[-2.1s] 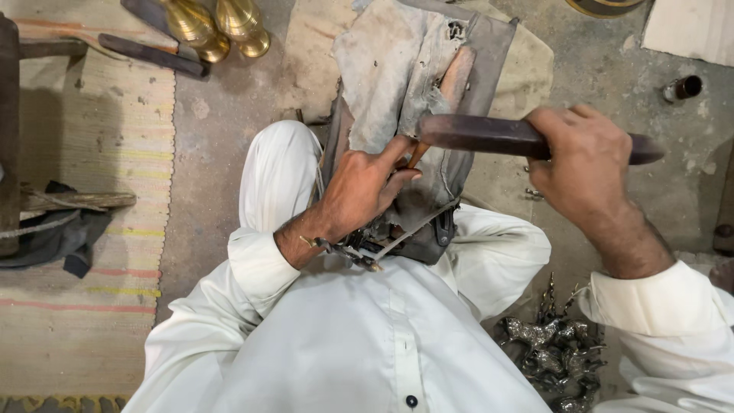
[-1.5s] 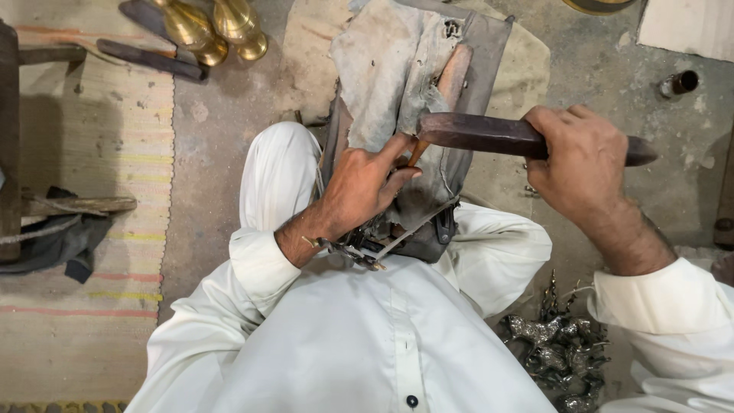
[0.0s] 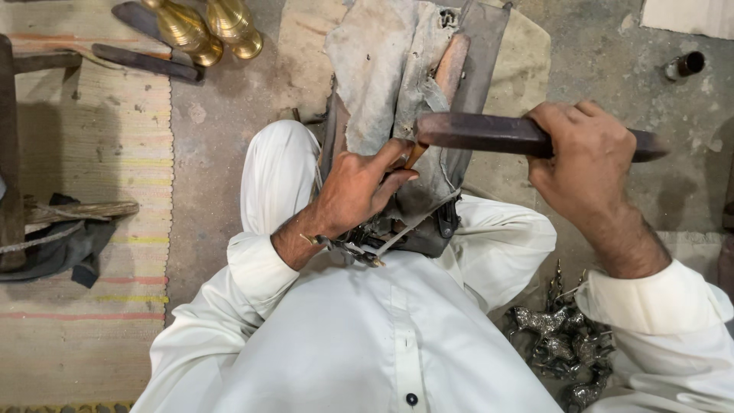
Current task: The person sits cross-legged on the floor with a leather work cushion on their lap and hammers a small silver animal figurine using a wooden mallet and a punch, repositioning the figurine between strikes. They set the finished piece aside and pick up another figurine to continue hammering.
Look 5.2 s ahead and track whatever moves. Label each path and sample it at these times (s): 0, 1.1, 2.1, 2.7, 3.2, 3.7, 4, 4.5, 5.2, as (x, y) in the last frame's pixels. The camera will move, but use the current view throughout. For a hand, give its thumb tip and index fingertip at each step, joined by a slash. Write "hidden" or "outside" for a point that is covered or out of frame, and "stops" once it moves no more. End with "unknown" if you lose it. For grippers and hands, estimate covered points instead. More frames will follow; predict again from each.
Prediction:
dark wooden mallet stick: (539, 138) (539, 136) (560, 147) (559, 158) (558, 163) (549, 164) (562, 173) (566, 178) (561, 182)
small orange-brown punch: (413, 156) (411, 156) (412, 161) (413, 168) (408, 168) (410, 168) (410, 175) stops
left hand: (413, 177)/(407, 148) (409, 176)/(407, 147) (413, 180)/(410, 152) (412, 184)/(411, 156) (407, 185)/(411, 158) (406, 185)/(406, 162) (407, 188)/(409, 167) (400, 185)/(410, 163) (398, 188)/(411, 164)
right hand: (536, 140)/(537, 128) (543, 142)/(544, 130) (555, 147)/(556, 132) (553, 154)/(550, 140) (559, 164)/(550, 147) (559, 166)/(558, 151) (557, 165)/(555, 150) (565, 183)/(561, 161) (556, 183)/(553, 168)

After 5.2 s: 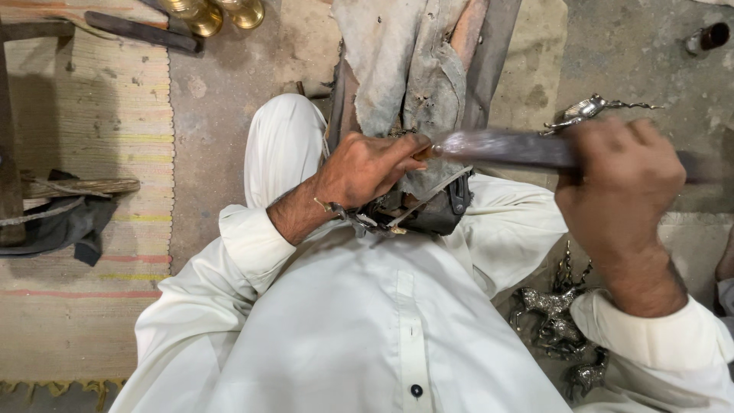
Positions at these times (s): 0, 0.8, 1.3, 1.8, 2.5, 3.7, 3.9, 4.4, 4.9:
dark wooden mallet stick: (579, 156) (575, 170) (562, 174) (564, 177) (560, 180) (492, 194) (494, 183) (518, 124) (532, 116)
small orange-brown punch: (423, 154) (421, 159) (419, 163) (422, 164) (423, 167) (432, 103) (435, 110) (438, 107) (444, 113)
left hand: (407, 164)/(422, 137) (406, 162)/(426, 141) (415, 168)/(424, 145) (411, 171)/(423, 148) (408, 171)/(424, 154) (428, 132)/(431, 94) (434, 136)/(437, 93) (434, 136)/(441, 92) (436, 141)/(448, 104)
right hand: (574, 158)/(572, 141) (572, 166)/(571, 147) (566, 172)/(566, 158) (573, 173)/(573, 167) (562, 172)/(564, 166) (480, 201)/(470, 189) (476, 201)/(475, 181) (494, 157)/(503, 134) (518, 153)/(527, 125)

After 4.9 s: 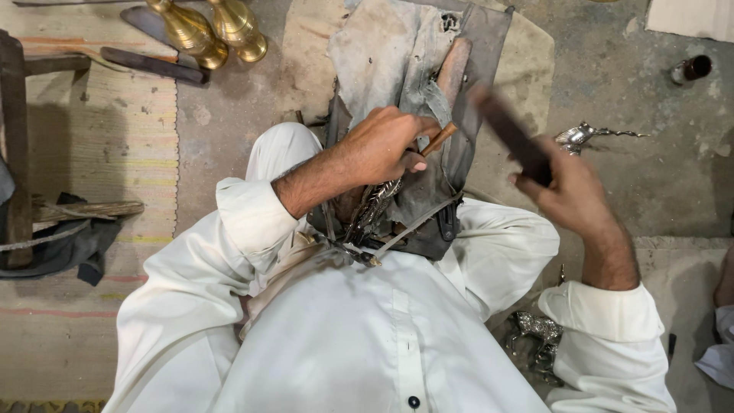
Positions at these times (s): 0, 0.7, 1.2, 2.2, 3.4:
dark wooden mallet stick: (521, 145) (503, 146) (514, 135) (509, 146) (542, 143)
right hand: (508, 179)/(516, 153) (512, 177)/(526, 157) (514, 164)/(534, 145) (524, 175)/(533, 153) (533, 175)/(552, 159)

